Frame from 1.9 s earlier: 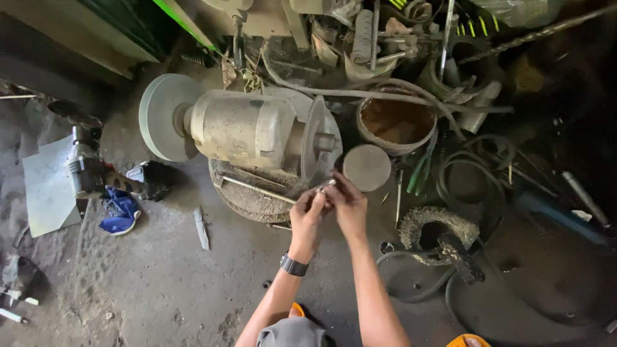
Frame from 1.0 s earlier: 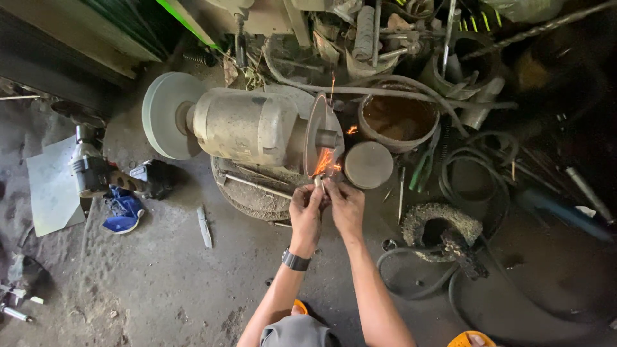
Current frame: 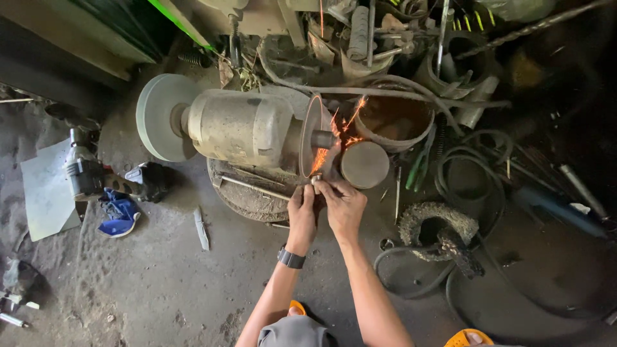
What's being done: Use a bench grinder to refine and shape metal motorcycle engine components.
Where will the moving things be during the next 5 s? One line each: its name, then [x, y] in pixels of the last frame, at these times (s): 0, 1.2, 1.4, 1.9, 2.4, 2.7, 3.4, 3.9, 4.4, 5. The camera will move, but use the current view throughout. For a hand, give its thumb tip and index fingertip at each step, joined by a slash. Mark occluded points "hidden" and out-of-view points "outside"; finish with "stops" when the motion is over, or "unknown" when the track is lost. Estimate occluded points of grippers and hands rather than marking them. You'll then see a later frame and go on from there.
small shiny metal bushing: [315, 180] [318, 182] [317, 180] [322, 184] [316, 182] [321, 185] [318, 186] [316, 196] [317, 187] [317, 184]
left hand: [310, 186]/[317, 183] [322, 189]/[314, 188] [316, 188]/[316, 188] [326, 189]/[319, 188] [310, 187]/[316, 188] [325, 191]/[320, 188] [315, 192]/[315, 188] [318, 200]/[306, 192] [311, 189]/[310, 186] [310, 189]/[309, 185]
right hand: [321, 183]/[322, 181] [330, 182]/[322, 188] [327, 181]/[323, 186] [332, 184]/[328, 183] [323, 183]/[322, 181] [331, 184]/[329, 180] [328, 187]/[329, 179] [318, 207]/[317, 187] [316, 192]/[321, 183] [316, 188]/[321, 175]

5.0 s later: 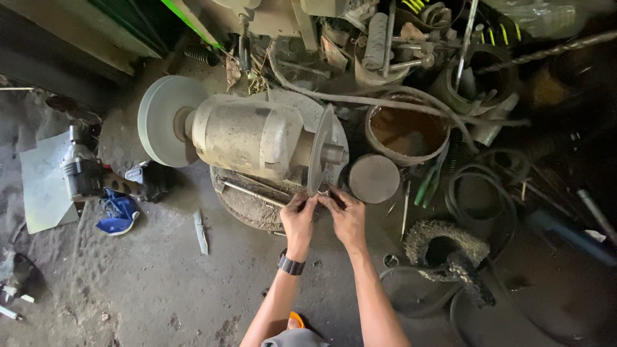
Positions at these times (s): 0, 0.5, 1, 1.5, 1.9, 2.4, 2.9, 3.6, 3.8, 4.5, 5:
small shiny metal bushing: [322, 193] [322, 192] [324, 192] [345, 215] hidden hidden hidden hidden hidden hidden hidden
left hand: [315, 197]/[314, 193] [313, 196]/[312, 191] [289, 190]/[280, 184] [252, 202]/[248, 204] outside unknown
right hand: [321, 198]/[327, 185] [320, 197]/[324, 183] [321, 200]/[329, 188] [333, 224]/[347, 214] unknown

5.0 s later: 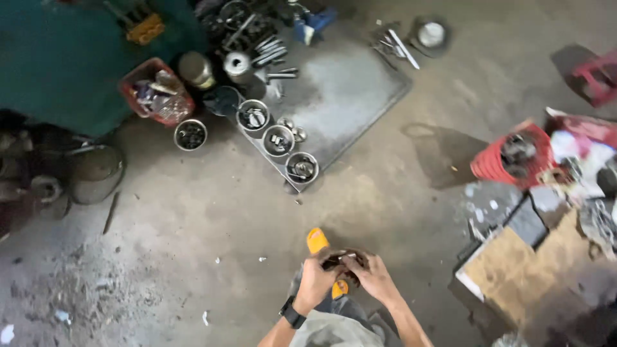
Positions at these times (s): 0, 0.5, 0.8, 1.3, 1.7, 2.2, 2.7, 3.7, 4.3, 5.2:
small shiny metal bushing: [342, 260] [325, 188] [311, 176] hidden hidden hidden hidden outside outside outside
left hand: [343, 266]/[342, 253] [315, 206]/[308, 204] [308, 231]/[303, 227] [324, 191]/[321, 188] [316, 114]/[315, 114] [274, 68]/[266, 70] [278, 41]/[269, 41] outside outside outside
right hand: [347, 256]/[344, 252] [323, 190]/[325, 186] [311, 179]/[312, 175] [331, 175]/[330, 176] [331, 97]/[329, 100] [292, 34]/[291, 38] [299, 13]/[298, 17] outside outside outside

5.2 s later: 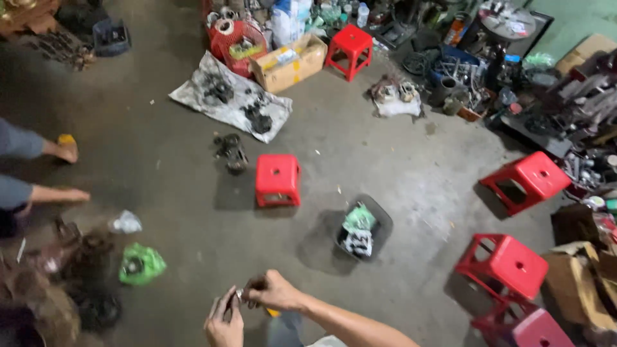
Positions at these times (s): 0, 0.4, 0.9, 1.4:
small shiny metal bushing: [240, 294] [176, 158] [73, 52] outside
left hand: [235, 302]/[233, 293] [171, 157]/[169, 156] [71, 57]/[68, 52] outside
right hand: [246, 296]/[246, 300] [180, 162]/[180, 160] [75, 51]/[74, 50] outside

